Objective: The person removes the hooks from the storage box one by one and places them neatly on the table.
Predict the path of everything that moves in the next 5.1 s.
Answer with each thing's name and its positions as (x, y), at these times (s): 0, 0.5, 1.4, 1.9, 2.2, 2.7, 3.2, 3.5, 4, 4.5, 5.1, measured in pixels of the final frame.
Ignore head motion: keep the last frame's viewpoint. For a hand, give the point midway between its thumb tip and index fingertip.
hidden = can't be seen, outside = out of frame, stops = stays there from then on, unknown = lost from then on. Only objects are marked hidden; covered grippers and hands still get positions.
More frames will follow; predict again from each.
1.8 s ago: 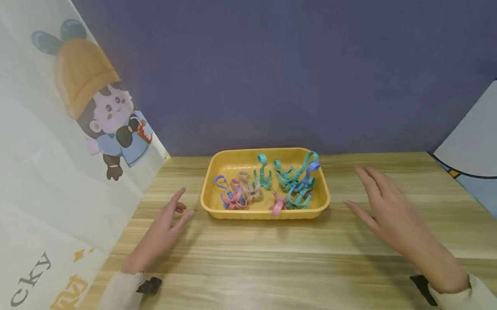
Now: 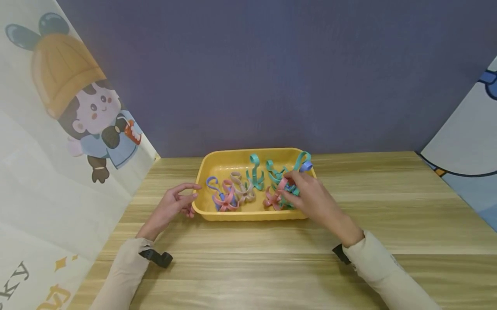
pink plastic hook: (276, 195) (273, 195) (287, 179) (304, 166) (320, 157) (337, 154) (337, 164) (337, 168) stops
right hand: (284, 186) (284, 182) (297, 167) (320, 151) (335, 141) (349, 137) (345, 148) (347, 153) (346, 155) (348, 152) (342, 149)

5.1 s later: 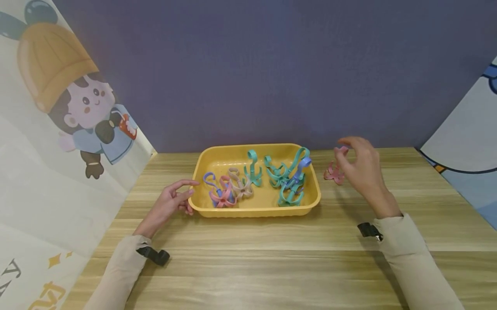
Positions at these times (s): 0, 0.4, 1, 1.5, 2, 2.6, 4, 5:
teal plastic hook: (291, 195) (291, 195) (291, 195) (284, 196) (284, 197) (283, 196) (290, 189) (317, 166)
blue plastic hook: (299, 175) (299, 175) (299, 175) (294, 181) (295, 181) (295, 182) hidden (293, 184)
left hand: (196, 188) (196, 188) (196, 188) (197, 188) (196, 188) (196, 188) (196, 187) (193, 205)
right hand: (342, 146) (331, 154) (306, 177) (313, 187) (311, 196) (303, 194) (294, 175) (339, 149)

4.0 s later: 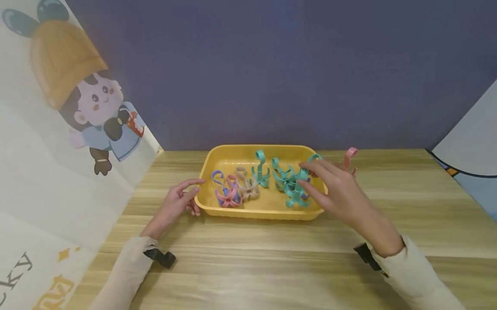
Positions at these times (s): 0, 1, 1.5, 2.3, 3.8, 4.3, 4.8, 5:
teal plastic hook: (298, 190) (327, 169) (367, 159) (378, 164) (375, 172) stops
left hand: (202, 186) (198, 203) stops
right hand: (302, 176) (348, 151) (387, 134) (394, 142) (393, 150) (388, 145) (352, 152) (332, 159)

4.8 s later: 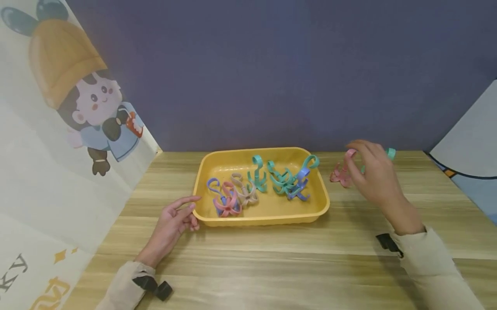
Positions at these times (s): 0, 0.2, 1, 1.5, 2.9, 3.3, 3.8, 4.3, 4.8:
teal plastic hook: (299, 174) (299, 174) (297, 172) (296, 171) (297, 184) (304, 186) (290, 184) (294, 194) (288, 186)
teal plastic hook: (276, 177) (276, 177) (276, 177) (276, 177) (288, 189) (288, 189) (276, 187) (280, 194) (281, 201)
blue plastic hook: (299, 185) (299, 185) (299, 185) (299, 185) (298, 194) (296, 195) (273, 189) (268, 192) (267, 191)
right hand: (351, 153) (331, 160) (310, 168) (306, 168) (303, 170) (318, 183) (306, 181) stops

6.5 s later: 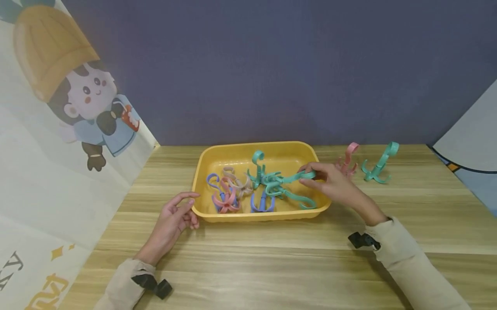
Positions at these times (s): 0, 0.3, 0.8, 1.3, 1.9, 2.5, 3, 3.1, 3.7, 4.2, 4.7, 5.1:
teal plastic hook: (287, 180) (308, 179) (308, 191) (301, 182) (282, 183) (292, 144) (315, 163) (321, 164) (349, 161) (383, 154) (411, 146) (434, 144)
teal plastic hook: (290, 195) (303, 193) (293, 202) (289, 195) (281, 174) (272, 172) stops
right hand: (307, 181) (319, 183) (320, 197) (312, 182) (301, 189) (312, 162) (334, 147) (337, 147) (361, 142) (403, 127) (434, 119) (458, 116)

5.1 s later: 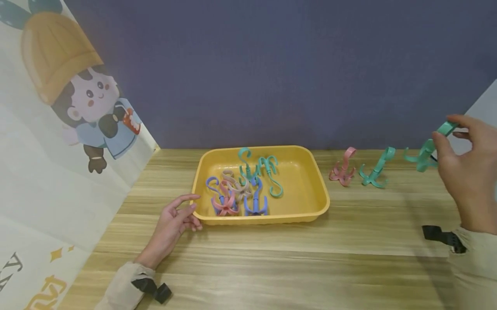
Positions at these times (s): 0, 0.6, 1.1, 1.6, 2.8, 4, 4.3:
teal plastic hook: (428, 149) (419, 161) (409, 171) (408, 172) hidden (408, 171) (408, 171)
right hand: (451, 122) (439, 139) (428, 151) (428, 150) (382, 141) (274, 197) (275, 196)

